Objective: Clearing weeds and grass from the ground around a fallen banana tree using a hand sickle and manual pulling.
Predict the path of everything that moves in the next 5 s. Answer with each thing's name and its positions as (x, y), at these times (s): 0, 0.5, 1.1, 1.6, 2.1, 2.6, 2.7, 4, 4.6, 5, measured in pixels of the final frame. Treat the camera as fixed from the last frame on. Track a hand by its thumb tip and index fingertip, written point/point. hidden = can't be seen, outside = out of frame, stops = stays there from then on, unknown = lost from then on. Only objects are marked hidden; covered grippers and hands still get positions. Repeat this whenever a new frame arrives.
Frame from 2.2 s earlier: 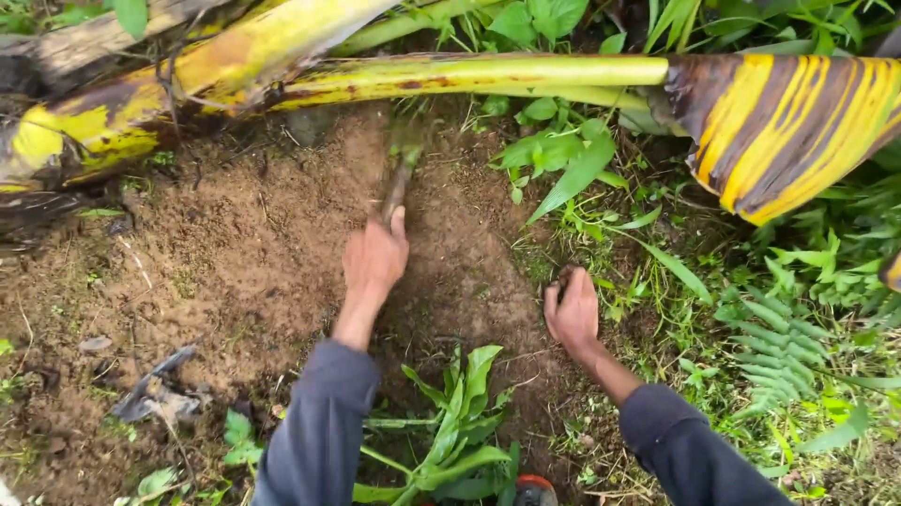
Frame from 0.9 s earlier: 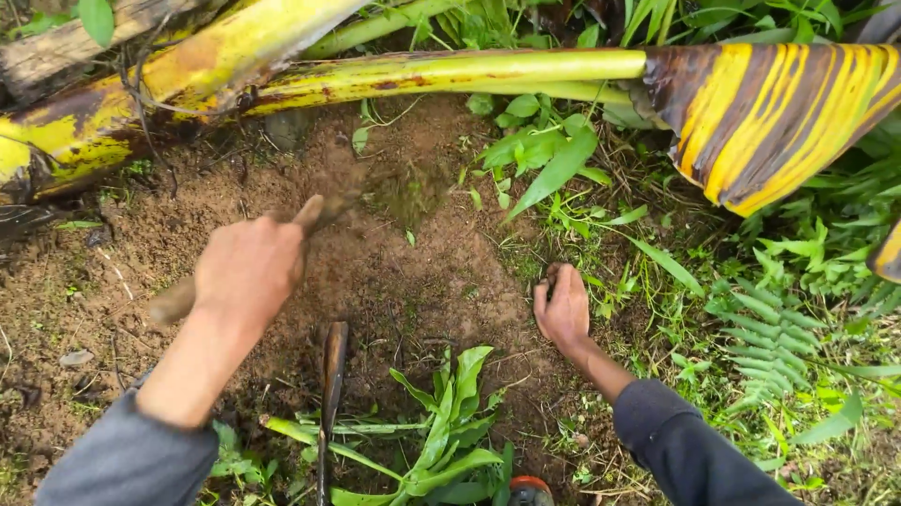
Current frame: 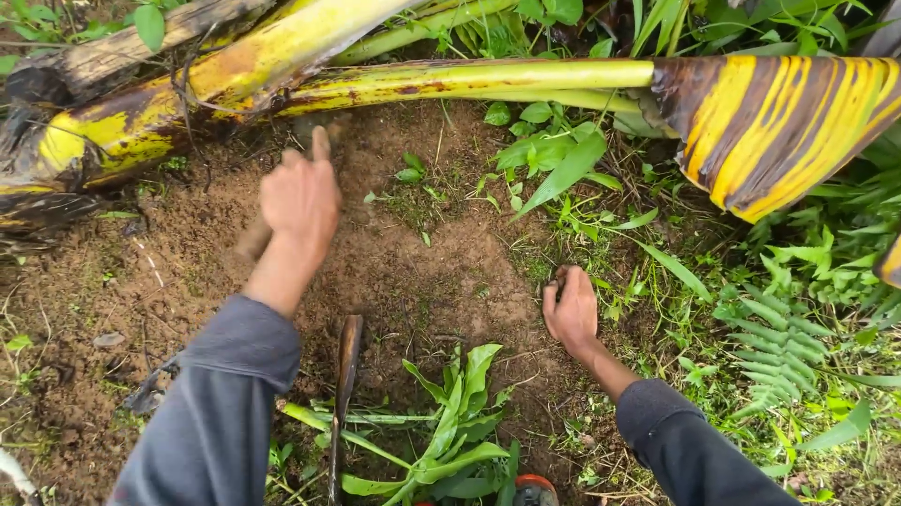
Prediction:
hand sickle with wooden handle: (315, 141) (378, 203) (374, 217) (414, 176) (438, 173) (438, 177) (426, 200) (370, 185) (347, 199) (339, 276)
left hand: (323, 183)/(324, 142) (365, 237)/(358, 209) (364, 270)/(351, 248) (409, 201)/(388, 219) (428, 198)/(419, 219) (426, 193)/(415, 214) (410, 215)/(408, 247) (354, 221)/(361, 180) (328, 231)/(341, 212) (332, 326)/(318, 293)
right hand: (558, 285)/(558, 277) (557, 284)/(557, 277) (557, 286)/(557, 279) (557, 286)/(557, 278) (558, 284)/(559, 276) (560, 284)/(560, 276) (560, 285)/(559, 277) (556, 281)/(554, 275) (555, 281)/(555, 276) (545, 266)/(547, 261)

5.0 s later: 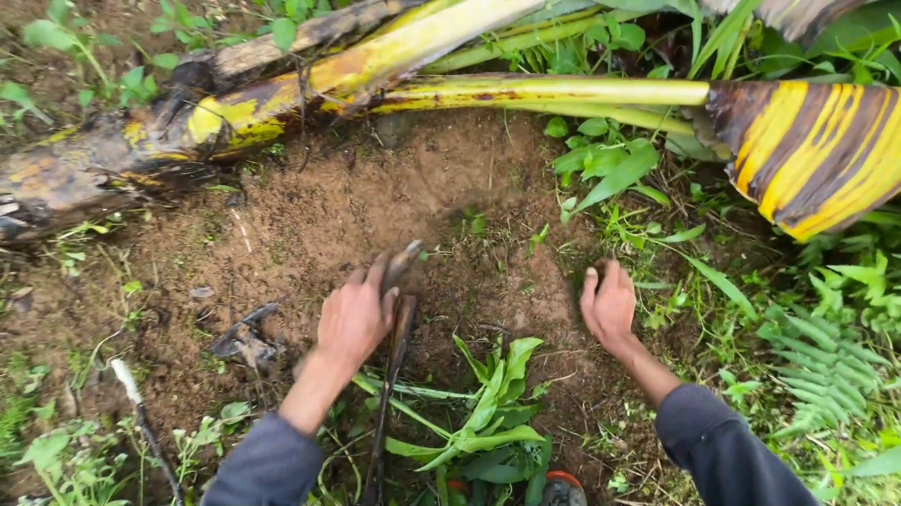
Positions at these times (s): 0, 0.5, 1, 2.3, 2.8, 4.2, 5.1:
hand sickle with wooden handle: (405, 257) (330, 300) (396, 304) (366, 271) (445, 284) (465, 304) (549, 243)
pile of leafy green weeds: (487, 410) (487, 410) (487, 410) (485, 441) (488, 445) (543, 427) (543, 427)
clump of broad-leaved weeds and grass: (602, 162) (602, 162) (602, 162) (602, 162) (602, 162) (647, 191) (624, 189)
left hand: (395, 300)/(385, 271) (323, 352)/(310, 335) (386, 340)/(372, 342) (358, 288)/(346, 286) (423, 319)/(425, 303) (430, 355)/(424, 353) (556, 280)/(541, 267)
right hand: (591, 274)/(593, 271) (448, 271)/(460, 239) (443, 381)/(446, 372) (446, 424)/(443, 390) (473, 429)/(466, 398) (632, 256)/(639, 253) (640, 279)/(631, 268)

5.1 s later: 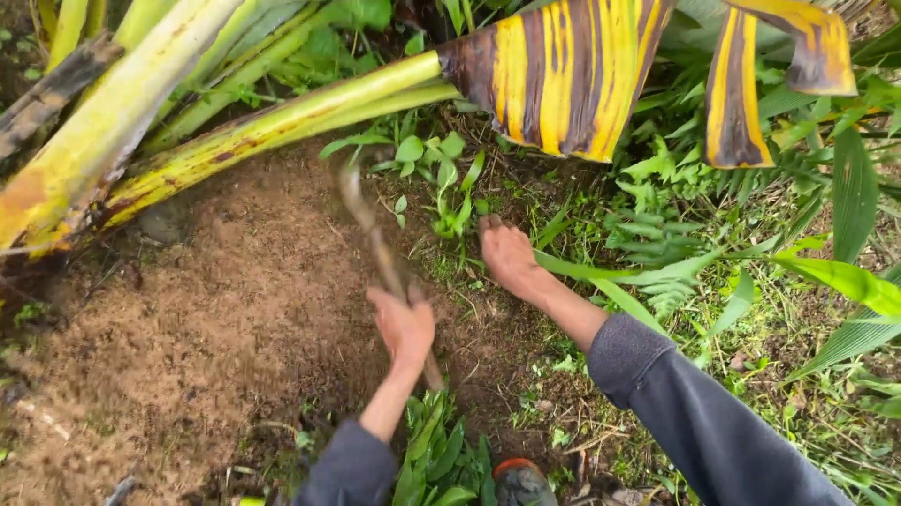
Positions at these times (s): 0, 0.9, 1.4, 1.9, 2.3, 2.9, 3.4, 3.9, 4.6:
hand sickle with wooden handle: (386, 264) (405, 233) (411, 277) (398, 297) (409, 187) (429, 235) (433, 321) (412, 350) (380, 264)
long-stemmed weed with lance-shaped leaves: hidden hidden hidden hidden hidden hidden (462, 159) (462, 159) (551, 261)
clump of broad-leaved weeds and grass: (436, 171) (427, 184) (437, 226) (437, 221) (453, 198) (444, 212) (433, 226) (405, 212) (405, 212)
left hand: (409, 297)/(391, 291) (424, 266)/(408, 250) (423, 330)/(410, 321) (415, 353)/(404, 340) (431, 227)/(408, 210) (440, 310)/(425, 286) (439, 394)/(433, 378) (415, 433)/(408, 422) (377, 339)/(369, 317)
right hand: (491, 248)/(482, 240) (496, 234)/(487, 230) (525, 234)/(507, 229) (528, 264)/(511, 257) (520, 259)/(508, 256) (519, 256)/(513, 254) (527, 263)/(517, 248) (491, 238)/(449, 225) (508, 304)/(509, 302)

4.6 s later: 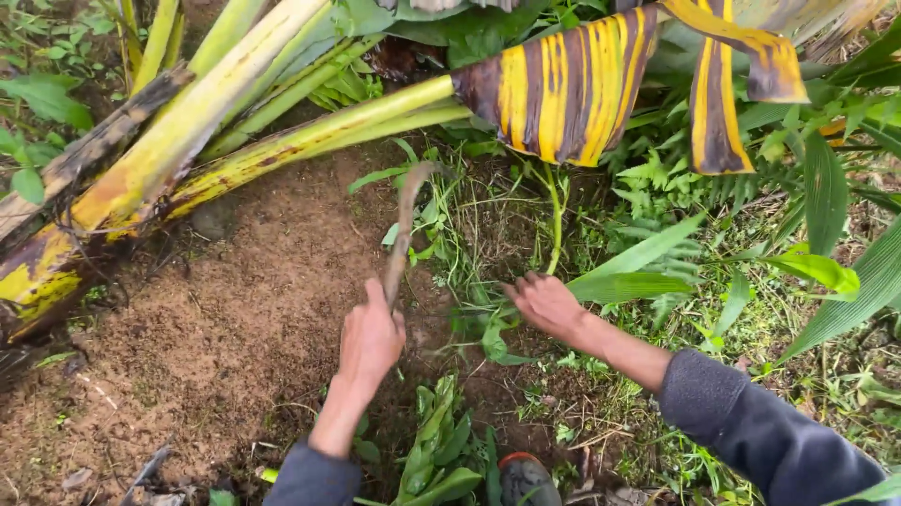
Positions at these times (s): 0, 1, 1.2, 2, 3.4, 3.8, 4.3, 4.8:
hand sickle with wooden handle: (400, 250) (367, 453) outside outside (455, 290) (434, 313) (484, 362) (409, 368)
long-stemmed weed with lance-shaped leaves: (555, 253) (549, 307) (473, 318) outside (260, 476) stops
small tuft of weeds: hidden hidden hidden hidden (491, 255) (484, 263) (546, 259) (556, 244)
left hand: (394, 317)/(388, 298) outside outside outside (439, 323)/(415, 327) (432, 352)/(404, 351) (460, 406)/(436, 406) (373, 412)/(336, 405)
right hand: (515, 296)/(517, 296) (520, 329)/(512, 318) (440, 337)/(440, 333) outside/(260, 499) (489, 227)/(492, 232) (506, 263)/(501, 270) (583, 249)/(577, 255) (569, 232)/(574, 247)

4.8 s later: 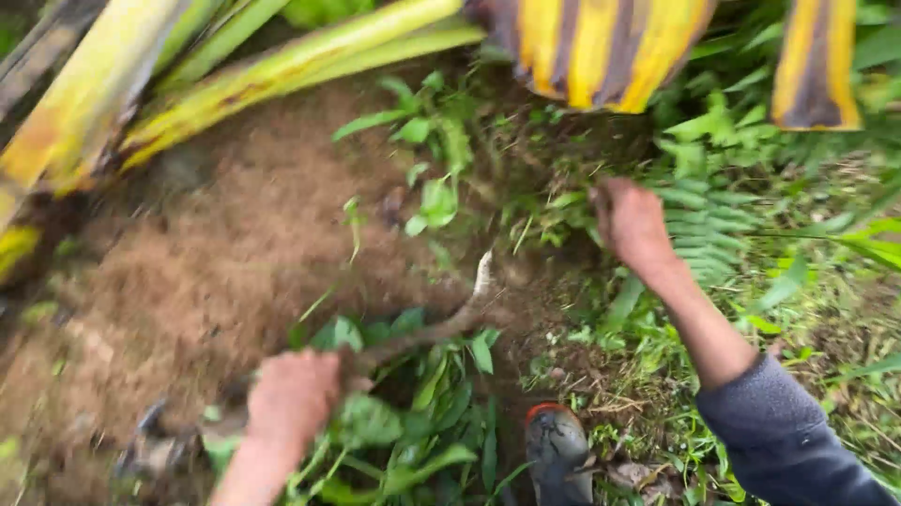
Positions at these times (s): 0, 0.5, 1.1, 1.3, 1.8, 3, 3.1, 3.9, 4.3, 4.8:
hand sickle with wooden handle: (401, 344) (51, 366) (339, 300) (303, 357) (395, 331) (414, 291) (390, 297) (391, 287) (366, 290) (389, 264)
pile of leafy green weeds: (401, 415) (401, 415) (387, 421) (384, 424) (406, 410) stops
small tuft of weeds: (577, 211) (255, 455) hidden hidden hidden hidden hidden hidden hidden hidden
left hand: (361, 392)/(321, 382) (64, 468)/outside (296, 357)/(302, 318) (226, 399)/(247, 387) (364, 374)/(349, 376) (400, 317)/(371, 332) (381, 323)/(357, 339) (373, 301)/(353, 333) (355, 310)/(328, 351) (375, 282)/(358, 313)
right hand: (595, 197)/(599, 215) (330, 475)/(332, 472) (452, 388)/(454, 361) (457, 412)/(456, 397) (453, 415)/(455, 387) (498, 344)/(511, 306) stops

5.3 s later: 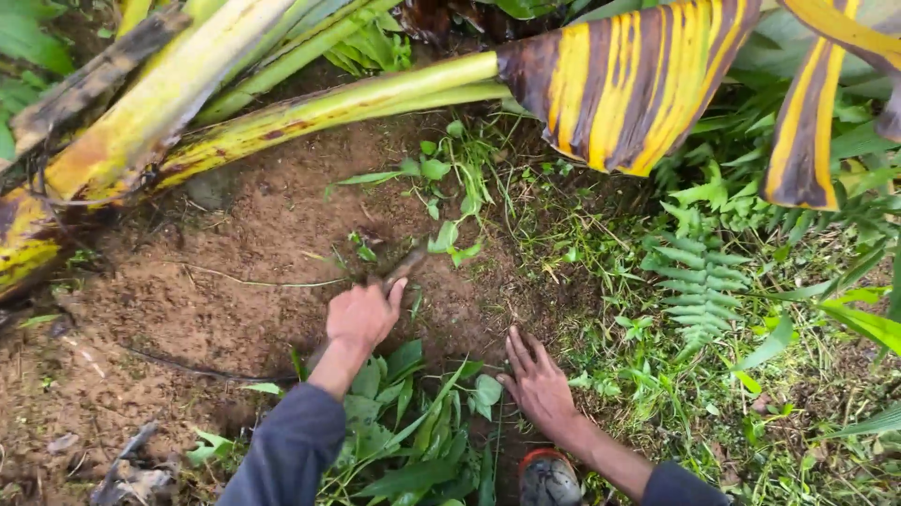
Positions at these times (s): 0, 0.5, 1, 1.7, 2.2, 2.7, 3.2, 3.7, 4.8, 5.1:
hand sickle with wooden handle: (408, 263) (398, 277) (447, 191) (423, 216) (454, 219) (425, 288) (445, 225) (416, 276) (296, 458) (312, 433)
clump of broad-leaved weeds and grass: (453, 183) (501, 161) (499, 161) (459, 186) (476, 200) (451, 228) (492, 212) (453, 228) (407, 277) (407, 277)
left hand: (404, 281)/(380, 312) (392, 303)/(372, 338) (443, 205)/(429, 241) (423, 225)/(416, 267) (456, 227)/(446, 268) (414, 316)/(408, 349) (440, 240)/(430, 273) (410, 301)/(403, 315) (285, 504)/outside (300, 493)/outside
right hand: (500, 379)/(510, 338) (499, 376)/(509, 337) (502, 378)/(510, 338) (498, 377)/(509, 336) (500, 378)/(512, 337) (499, 378)/(508, 339) (499, 381)/(508, 339) (496, 378)/(508, 337) (484, 188)/(490, 182) (468, 261)/(455, 257)

